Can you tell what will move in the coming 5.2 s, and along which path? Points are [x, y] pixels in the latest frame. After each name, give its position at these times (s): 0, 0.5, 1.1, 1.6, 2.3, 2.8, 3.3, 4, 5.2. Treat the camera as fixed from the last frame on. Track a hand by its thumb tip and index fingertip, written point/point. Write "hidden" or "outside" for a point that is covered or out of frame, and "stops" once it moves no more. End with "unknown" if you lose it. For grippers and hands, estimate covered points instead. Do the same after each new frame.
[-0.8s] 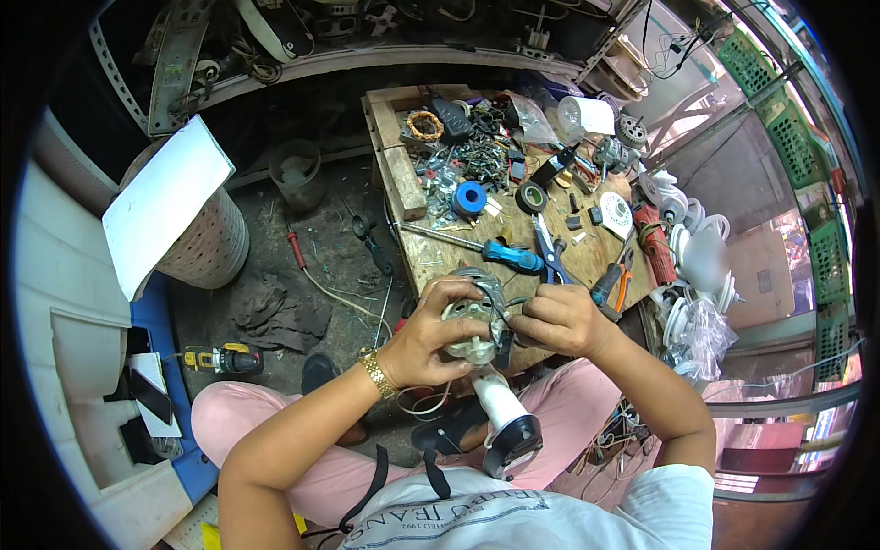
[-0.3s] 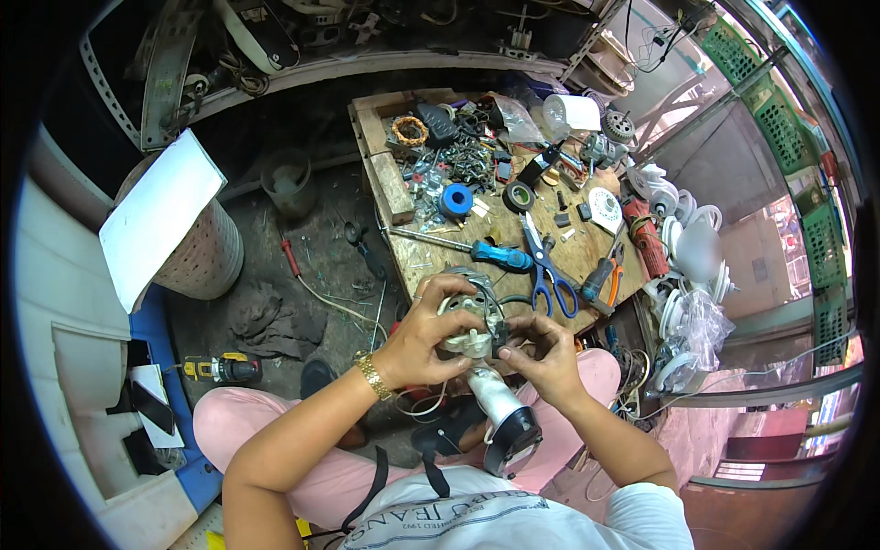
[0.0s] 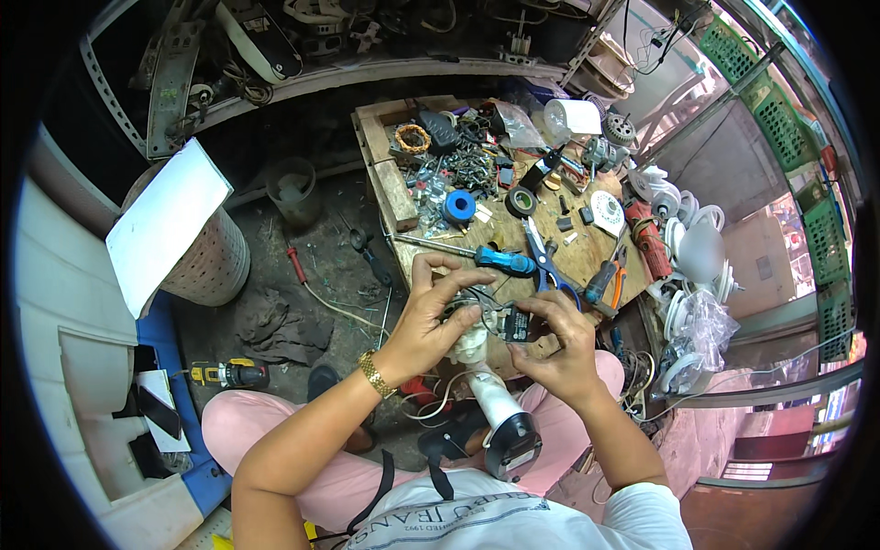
small black capacitor: [517, 326] [515, 324] [510, 326] [505, 330] [502, 333] [498, 341] [492, 346] [489, 347] [483, 349]
left hand: [479, 317]/[485, 290] [496, 325]/[498, 304] [496, 320]/[488, 310] [483, 324]/[491, 311] [484, 338]/[479, 312] [479, 354]/[476, 326] [476, 362]/[474, 332] [483, 374]/[472, 333] [482, 366]/[469, 334]
right hand: [508, 347]/[522, 306] [512, 345]/[520, 304] [502, 346]/[517, 312] [495, 347]/[512, 318] [495, 349]/[511, 325] [490, 359]/[509, 333] [484, 364]/[506, 338] [482, 366]/[504, 341] [491, 358]/[500, 341]

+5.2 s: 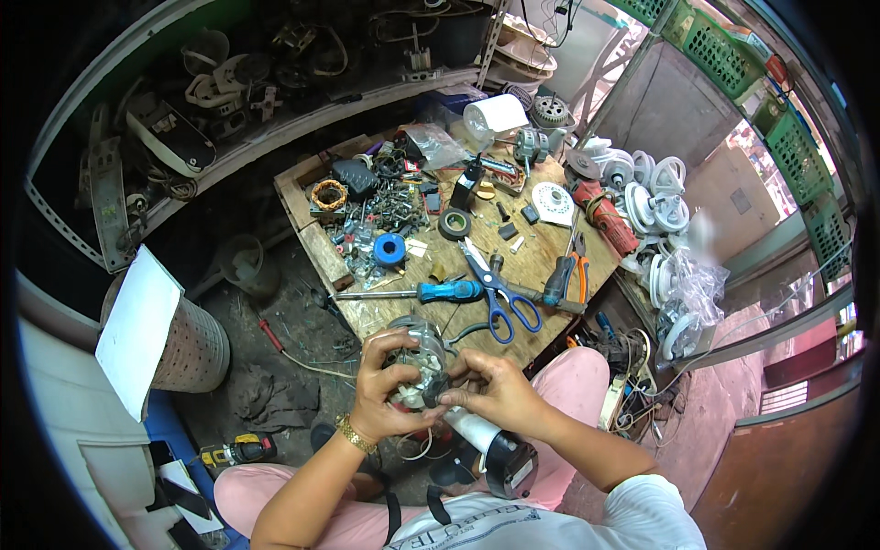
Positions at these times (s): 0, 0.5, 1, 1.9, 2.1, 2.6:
right hand: [444, 398]/[452, 377] [514, 227]/[516, 221] [503, 227]/[504, 220] [473, 324]/[464, 317] [457, 372]/[450, 364] [452, 373]/[443, 363]

